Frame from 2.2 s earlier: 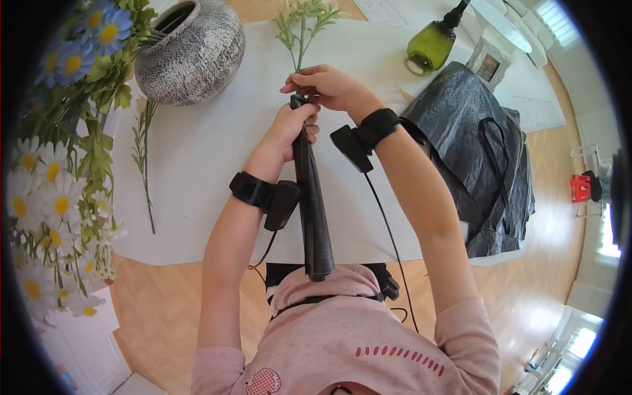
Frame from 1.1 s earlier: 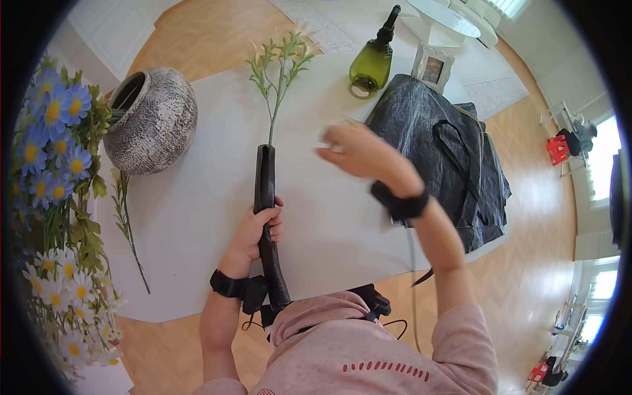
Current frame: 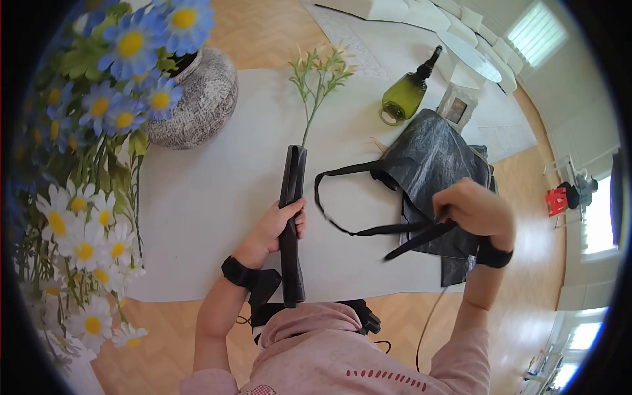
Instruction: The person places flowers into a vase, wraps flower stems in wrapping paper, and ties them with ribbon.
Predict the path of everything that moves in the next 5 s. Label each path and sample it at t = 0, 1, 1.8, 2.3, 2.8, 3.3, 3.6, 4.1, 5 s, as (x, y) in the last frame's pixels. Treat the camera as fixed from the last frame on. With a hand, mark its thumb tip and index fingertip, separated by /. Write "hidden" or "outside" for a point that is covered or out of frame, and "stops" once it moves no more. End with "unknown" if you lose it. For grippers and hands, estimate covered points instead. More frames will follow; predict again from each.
flower stem rolled in black paper: (291, 197) (296, 195) (315, 205) (321, 202) (309, 225) (311, 225) (324, 221) (315, 215) (315, 200)
black ribbon: (370, 231) (361, 200) (361, 201) (293, 205) (330, 224) (339, 190) (331, 171) stops
left hand: (303, 199)/(302, 208) (311, 216)/(309, 203) (291, 207)/(297, 192) (271, 196)/(261, 208) (324, 206)/(323, 212) (314, 221)/(313, 229) (320, 207)/(328, 206) (320, 198)/(332, 173) (311, 168)/(309, 175)
right hand: (451, 215)/(444, 219) (300, 213)/(299, 211) (300, 215)/(297, 208) (305, 213)/(310, 207) (338, 232)/(336, 210) (373, 177)/(381, 142) (318, 221)/(327, 198) (316, 205)/(317, 197) (320, 191)/(316, 192)

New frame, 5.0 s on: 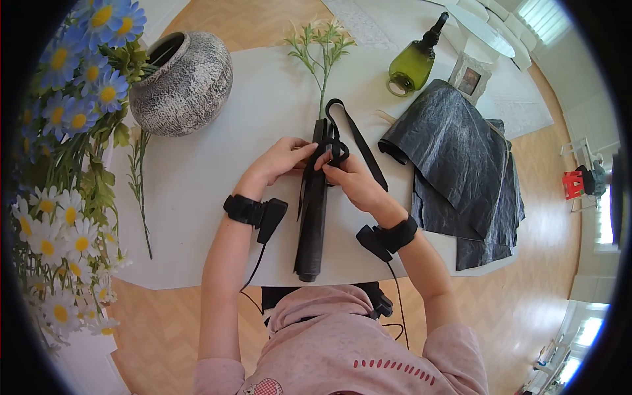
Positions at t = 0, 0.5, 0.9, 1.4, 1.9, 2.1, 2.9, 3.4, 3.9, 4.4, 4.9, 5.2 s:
flower stem rolled in black paper: (315, 178) (307, 173) (309, 177) (315, 178) (308, 159) stops
black ribbon: (336, 148) (333, 142) (322, 143) (313, 161) (318, 164) (324, 167) (322, 172) (320, 155) (312, 148) (301, 148) (295, 147) (289, 157)
left hand: (313, 144)/(313, 151) (320, 135)/(322, 141) (318, 128)/(320, 140) (291, 151)/(311, 145) (299, 174)/(296, 174) (288, 170)/(284, 172) (319, 152)/(325, 150) (308, 148)/(301, 154) (283, 136)/(268, 147) (245, 134)/(238, 140) (215, 126)/(209, 141) (214, 129)/(203, 144)
right hand: (323, 168)/(318, 169) (334, 149)/(329, 159) (326, 161)/(320, 182) (322, 174)/(312, 172) (335, 162)/(330, 150) (334, 162)/(330, 152) (334, 157)/(334, 156) (344, 152)/(328, 142) (378, 127)/(372, 140) (376, 129)/(376, 148) (376, 134)/(375, 153) (367, 137)/(366, 158)

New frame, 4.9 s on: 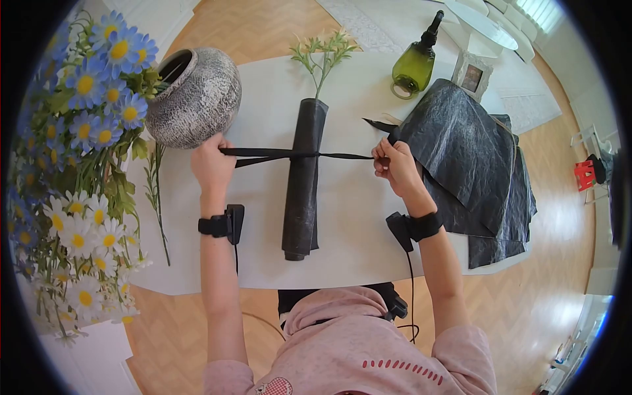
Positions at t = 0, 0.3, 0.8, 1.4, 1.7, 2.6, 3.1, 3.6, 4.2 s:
flower stem rolled in black paper: (304, 160) (304, 160) (304, 160) (304, 160) (304, 160) (330, 162) (339, 163) (325, 163) (334, 161)
black ribbon: (304, 154) (299, 163) (309, 161) (316, 164) (318, 166) (331, 160) (329, 153) (325, 152) (320, 156)
left hand: (228, 137)/(222, 151) (227, 140)/(216, 154) (204, 147)/(195, 160) (234, 175)/(229, 160) (296, 171)/(294, 158) (331, 156)/(312, 159) (332, 138)/(328, 148) (322, 141)/(319, 148) (298, 154)/(288, 164)
right hand: (381, 137)/(382, 156) (373, 140)/(373, 161) (375, 143)/(375, 164) (384, 146)/(393, 144) (338, 169)/(347, 162) (332, 158)/(331, 164) (333, 149)/(333, 164) (337, 146)/(340, 163) (340, 141)/(352, 159)

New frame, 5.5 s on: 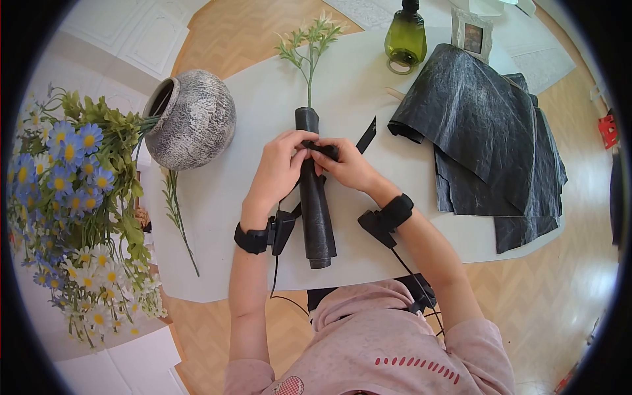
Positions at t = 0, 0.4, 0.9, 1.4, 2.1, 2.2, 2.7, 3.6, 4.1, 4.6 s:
black ribbon: (316, 148) (317, 145) (320, 147) (322, 153) (315, 158) (311, 157) (308, 160) (321, 152) (317, 152) (316, 161)
left hand: (301, 149)/(310, 136) (315, 148)/(307, 137) (315, 153)/(310, 138) (319, 152)/(316, 157) (312, 144)/(321, 158) (307, 139)/(316, 159) (312, 154)/(319, 156) (311, 149)/(313, 152) (290, 153)/(292, 155) (284, 169)/(277, 161)
right hand: (313, 155)/(311, 160) (322, 143)/(319, 144) (325, 141)/(322, 147) (326, 144)/(319, 152) (313, 161)/(317, 148) (313, 157)/(317, 147) (320, 156)/(320, 153) (341, 150)/(339, 140) (360, 150)/(356, 144) (337, 99)/(334, 92)

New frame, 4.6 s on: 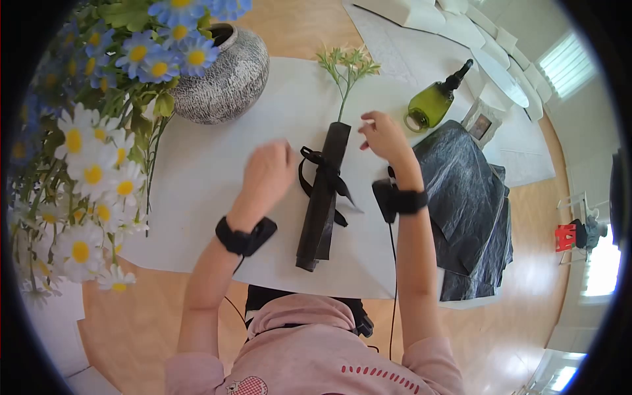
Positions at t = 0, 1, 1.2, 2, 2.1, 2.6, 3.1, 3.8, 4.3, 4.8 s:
flower stem rolled in black paper: (327, 178) (323, 173) (324, 184) (295, 207) (290, 217) (282, 270) hidden (47, 305) (125, 233) (133, 221)
black ribbon: (326, 170) (328, 174) (325, 165) (293, 174) (293, 178) (258, 199) hidden hidden hidden hidden
left hand: (294, 165)/(289, 154) (334, 184)/(330, 171) (339, 179)/(337, 170) (320, 190)/(311, 158) (316, 195)/(310, 161) (318, 193)/(315, 179) unknown
right hand: (366, 127)/(363, 120) (337, 105)/(332, 104) (331, 111)/(329, 113) (302, 133)/(294, 139) (307, 128)/(300, 133) (317, 144)/(309, 145) (372, 217)/(348, 181) (289, 285)/(275, 281) (282, 246)/(271, 244) (175, 218)/(161, 193)

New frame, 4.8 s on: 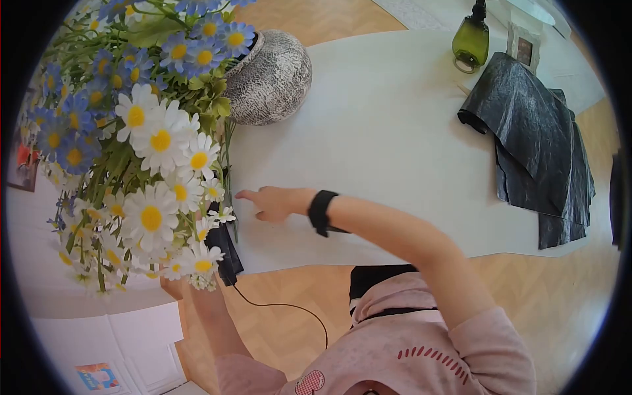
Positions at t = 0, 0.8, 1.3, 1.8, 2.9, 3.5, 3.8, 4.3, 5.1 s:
flower stem rolled in black paper: (220, 235) hidden hidden hidden (240, 186) (246, 189) stops
green flower stem with pale blossoms: (228, 173) (234, 206) (238, 226) (333, 234) (495, 144) hidden hidden hidden (577, 111)
black wrapping paper sheet: (509, 107) (509, 107) (509, 107) (509, 107) (509, 107) (520, 111) (533, 126) (442, 132) (433, 117)
left hand: (199, 181)/(193, 182) (217, 179)/(202, 174) (219, 204)/(201, 196) (204, 147)/(187, 141) (233, 186)/(225, 176) (481, 130)/(488, 94) (485, 106)/(492, 86) (386, 157)/(383, 146) (396, 173)/(413, 140)
right hand: (261, 218)/(241, 199) (222, 180)/(222, 167) (219, 201)/(209, 191) (416, 263)/(424, 272) (560, 229)/(548, 250) unknown

